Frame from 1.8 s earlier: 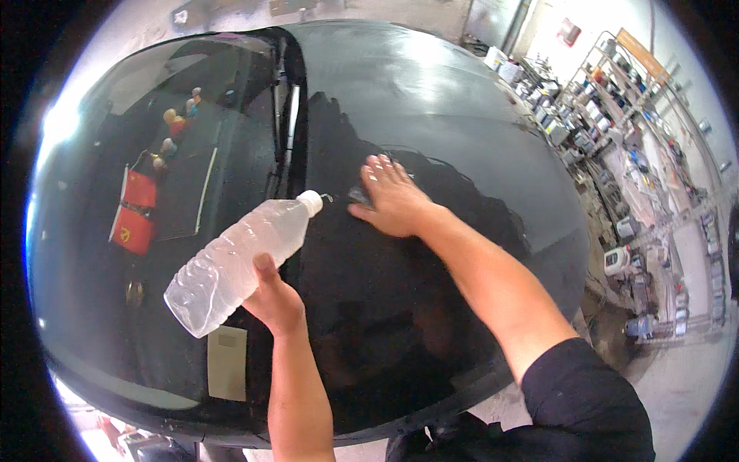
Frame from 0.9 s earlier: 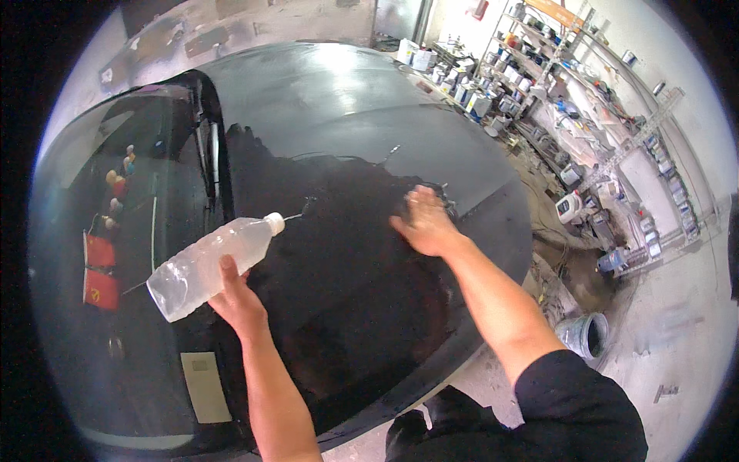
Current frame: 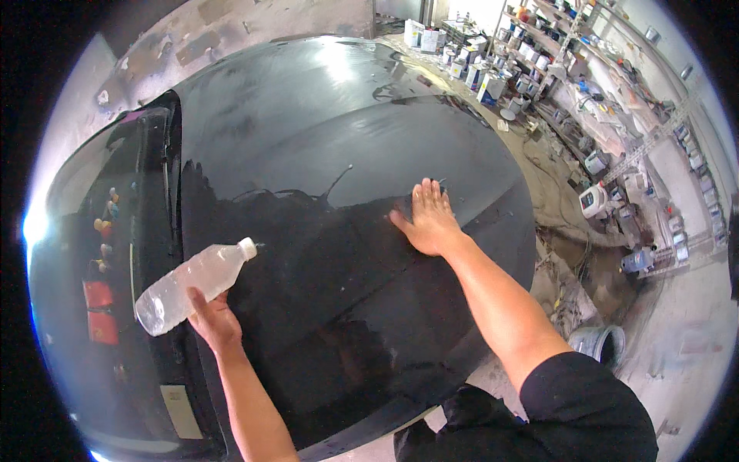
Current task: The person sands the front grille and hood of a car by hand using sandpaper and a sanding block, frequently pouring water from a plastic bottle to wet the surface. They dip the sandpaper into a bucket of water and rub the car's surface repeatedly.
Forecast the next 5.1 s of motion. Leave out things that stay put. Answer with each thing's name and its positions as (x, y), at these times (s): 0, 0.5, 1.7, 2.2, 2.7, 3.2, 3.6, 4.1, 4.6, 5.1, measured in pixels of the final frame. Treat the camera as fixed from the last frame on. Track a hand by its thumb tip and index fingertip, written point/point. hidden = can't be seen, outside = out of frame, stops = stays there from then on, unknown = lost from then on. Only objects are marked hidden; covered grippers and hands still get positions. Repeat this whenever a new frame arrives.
left hand: (186, 292)/(184, 274) (186, 277)/(191, 267) (181, 286)/(185, 278) (179, 291)/(176, 281) (183, 288)/(174, 286) (181, 288)/(175, 288) (175, 291)/(167, 291) (182, 287)/(174, 288) (190, 286)/(176, 287) (199, 286)/(189, 287)
right hand: (377, 229)/(401, 193) (345, 211)/(367, 172) (315, 258)/(316, 208) (281, 261)/(276, 212) (277, 241)/(277, 196) (259, 246)/(255, 202) (226, 269)/(216, 228) (215, 240)/(210, 205) (206, 220)/(199, 190) (198, 204)/(190, 180)

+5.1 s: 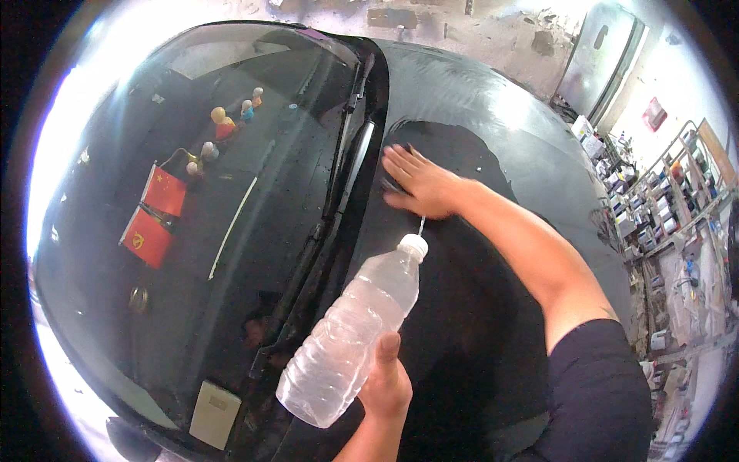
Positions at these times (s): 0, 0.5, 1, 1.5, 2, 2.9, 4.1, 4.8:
left hand: (391, 335)/(356, 309) (393, 338)/(355, 311) (381, 338)/(339, 306) (378, 340)/(322, 306) (380, 330)/(331, 300) (387, 317)/(345, 285) (387, 310)/(382, 280) (383, 312)/(371, 282)
right hand: (396, 190)/(396, 152) (385, 175)/(388, 143) (395, 286)/(382, 235) (422, 320)/(415, 263) (485, 265)/(498, 223) (465, 262)/(489, 224) (574, 342)/(594, 316) (511, 279)/(535, 246)

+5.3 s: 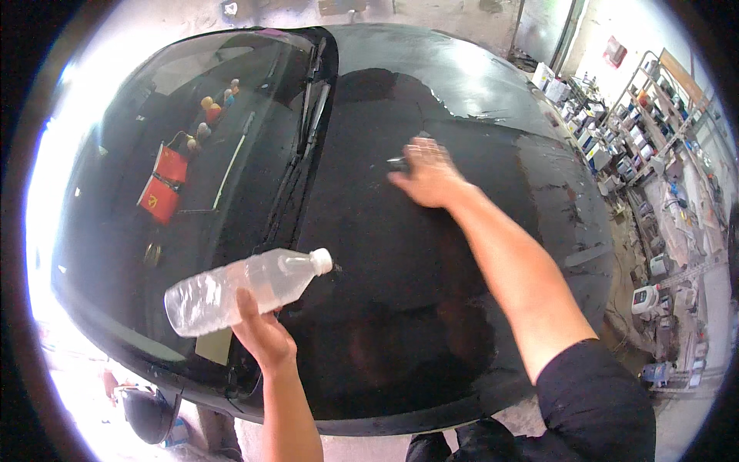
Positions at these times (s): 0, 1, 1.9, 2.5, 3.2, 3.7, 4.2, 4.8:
left hand: (235, 294)/(236, 275) (234, 335)/(225, 308) (247, 334)/(236, 306) (335, 342)/(317, 307) (352, 329)/(335, 299) (337, 330)/(327, 299) (325, 332)/(311, 299) (319, 323)/(311, 296)
right hand: (386, 188)/(403, 159) (391, 302)/(413, 256) (527, 270)/(547, 248) (532, 306)/(555, 273) (425, 354)/(445, 306) (450, 351)/(464, 304) (587, 275)/(598, 257) (570, 304)/(588, 272)

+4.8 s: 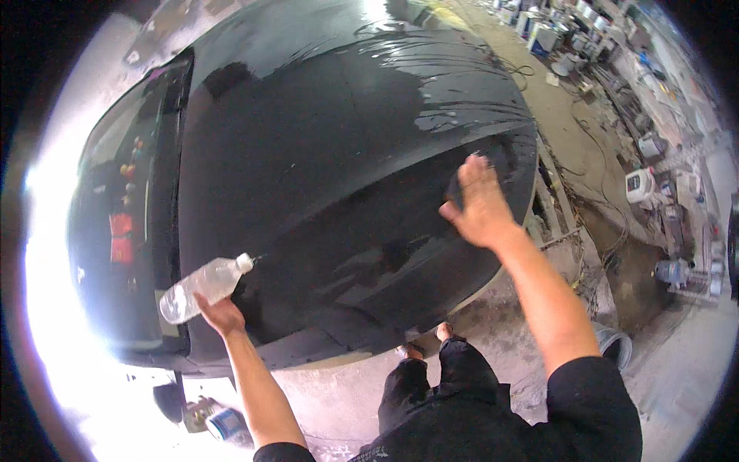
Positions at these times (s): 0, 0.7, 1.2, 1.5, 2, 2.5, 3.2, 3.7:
left hand: (193, 294)/(200, 275) (204, 290)/(206, 270) (192, 318)/(194, 296) (195, 322)/(194, 301) (222, 286)/(225, 264) (216, 292)/(218, 268) (218, 299)/(219, 275) (203, 311)/(204, 289)
right hand: (441, 215)/(460, 169) (308, 326)/(310, 273) (298, 337)/(303, 295) (334, 320)/(345, 278) (402, 267)/(439, 229) (385, 262)/(417, 219) (344, 292)/(354, 238) (321, 309)/(322, 260)

